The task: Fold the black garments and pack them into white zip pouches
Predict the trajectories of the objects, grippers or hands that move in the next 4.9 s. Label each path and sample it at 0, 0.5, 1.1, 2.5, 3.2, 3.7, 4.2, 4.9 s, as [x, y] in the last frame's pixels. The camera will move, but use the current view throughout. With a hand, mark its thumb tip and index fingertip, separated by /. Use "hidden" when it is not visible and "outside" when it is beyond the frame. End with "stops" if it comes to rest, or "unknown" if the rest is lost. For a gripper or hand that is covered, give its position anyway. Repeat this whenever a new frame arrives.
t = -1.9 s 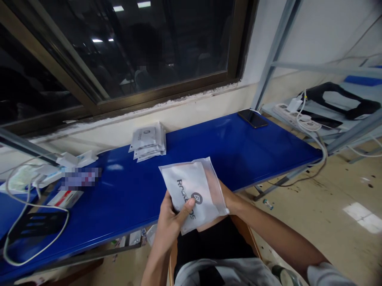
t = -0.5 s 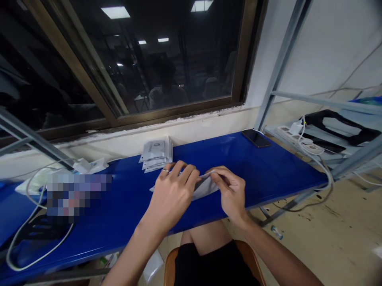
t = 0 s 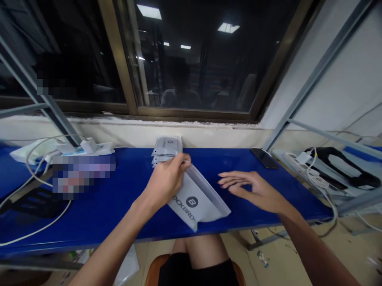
white ROCKBROS zip pouch: [196, 199] [168, 144] [169, 151] [170, 147] [170, 145] [174, 144] stops
left hand: [190, 165]/[191, 164] [159, 137]/[156, 133] [161, 145]/[158, 140] [156, 137]/[165, 138] [155, 137]/[160, 138] [144, 134]/[148, 132] [160, 137]/[161, 136] [195, 163]/[196, 162]
right hand: [225, 190]/[218, 178] [176, 138]/[181, 130] [160, 146]/[162, 140] [170, 165]/[169, 141] [171, 160]/[170, 141] [198, 145]/[196, 140] [210, 159]/[206, 157] [206, 160]/[204, 159]

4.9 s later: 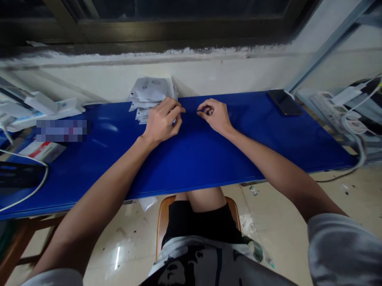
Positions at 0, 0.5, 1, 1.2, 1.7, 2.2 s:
left hand: [183, 117]/[184, 116] [178, 115]/[181, 113] [174, 115]/[178, 115] [174, 115]/[179, 112] [149, 103]/[155, 86] [140, 100]/[152, 87]
right hand: [199, 113]/[197, 112] [197, 114]/[196, 116] [196, 113]/[202, 123] [201, 109]/[204, 120] [199, 116]/[205, 124] [195, 111]/[198, 121]

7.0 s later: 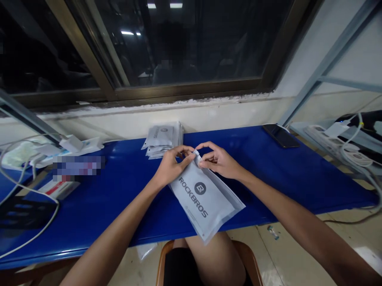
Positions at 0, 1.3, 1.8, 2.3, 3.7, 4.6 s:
white ROCKBROS zip pouch: [204, 195] [193, 177] [188, 196] [188, 182] [159, 195] [159, 195]
black fabric garment: hidden hidden hidden hidden [201, 156] [223, 127]
left hand: [195, 155]/[195, 152] [176, 141]/[174, 146] [185, 151]/[181, 154] [177, 144]/[174, 149] [170, 172]/[169, 158] [170, 85]/[169, 89]
right hand: [198, 165]/[196, 151] [204, 163]/[198, 155] [193, 191]/[194, 185] [192, 184]/[189, 168] [213, 150]/[211, 138] [242, 116]/[240, 118]

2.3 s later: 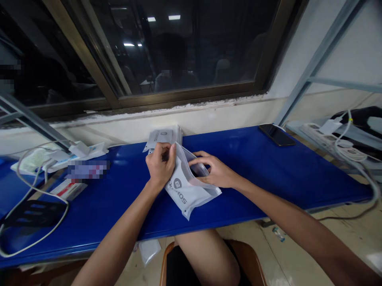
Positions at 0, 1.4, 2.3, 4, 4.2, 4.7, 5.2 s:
white ROCKBROS zip pouch: [187, 183] [161, 195] stops
black fabric garment: hidden [199, 157] [216, 129] [223, 172] stops
left hand: [175, 146]/[172, 151] [169, 172]/[168, 159] [165, 95]/[164, 98] [174, 119]/[181, 114] [172, 121]/[171, 120] [174, 129]/[176, 125] [198, 156]/[199, 154]
right hand: [190, 182]/[187, 168] [207, 150]/[206, 139] [227, 118]/[227, 120] [252, 108]/[239, 104] [226, 108]/[227, 109] [217, 113]/[221, 117] [222, 132]/[219, 128]

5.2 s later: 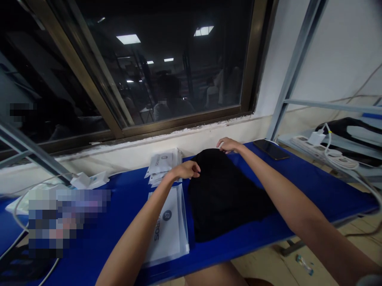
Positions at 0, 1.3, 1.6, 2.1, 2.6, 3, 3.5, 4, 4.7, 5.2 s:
white ROCKBROS zip pouch: [164, 162] [162, 158] [191, 143] [200, 157] [195, 169] [162, 148] [170, 156] [178, 161] [168, 225] [164, 227]
black fabric garment: hidden hidden hidden hidden hidden hidden hidden [191, 127] [210, 108] [203, 163]
left hand: [200, 178]/[200, 175] [164, 152]/[158, 146] [191, 145]/[179, 128] [189, 134]/[183, 124] [192, 134]/[192, 139] [139, 120]/[142, 126] [154, 122]/[156, 126] [157, 121]/[161, 126] [169, 221]/[164, 192] [185, 134]/[193, 131]
right hand: [221, 152]/[217, 148] [197, 151]/[197, 148] [200, 118]/[195, 125] [191, 130]/[197, 139] [192, 137]/[198, 141] [195, 135]/[190, 135] [188, 148]/[180, 145] [197, 126]/[196, 127] [223, 101]/[217, 93] [197, 146]/[195, 136]

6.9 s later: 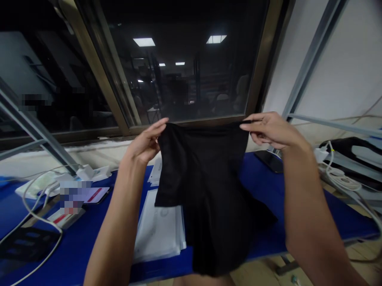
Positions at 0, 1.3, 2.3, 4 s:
black fabric garment: [209, 187] [217, 206] [219, 202] [219, 202]
white ROCKBROS zip pouch: [156, 170] [156, 170] [156, 170] [187, 155]
left hand: [164, 125]/[164, 117] [194, 182]/[193, 174] [190, 221]/[198, 218] [181, 142]/[167, 113]
right hand: [238, 125]/[247, 126] [217, 157]/[217, 154] [253, 185]/[245, 181] [190, 135]/[193, 133]

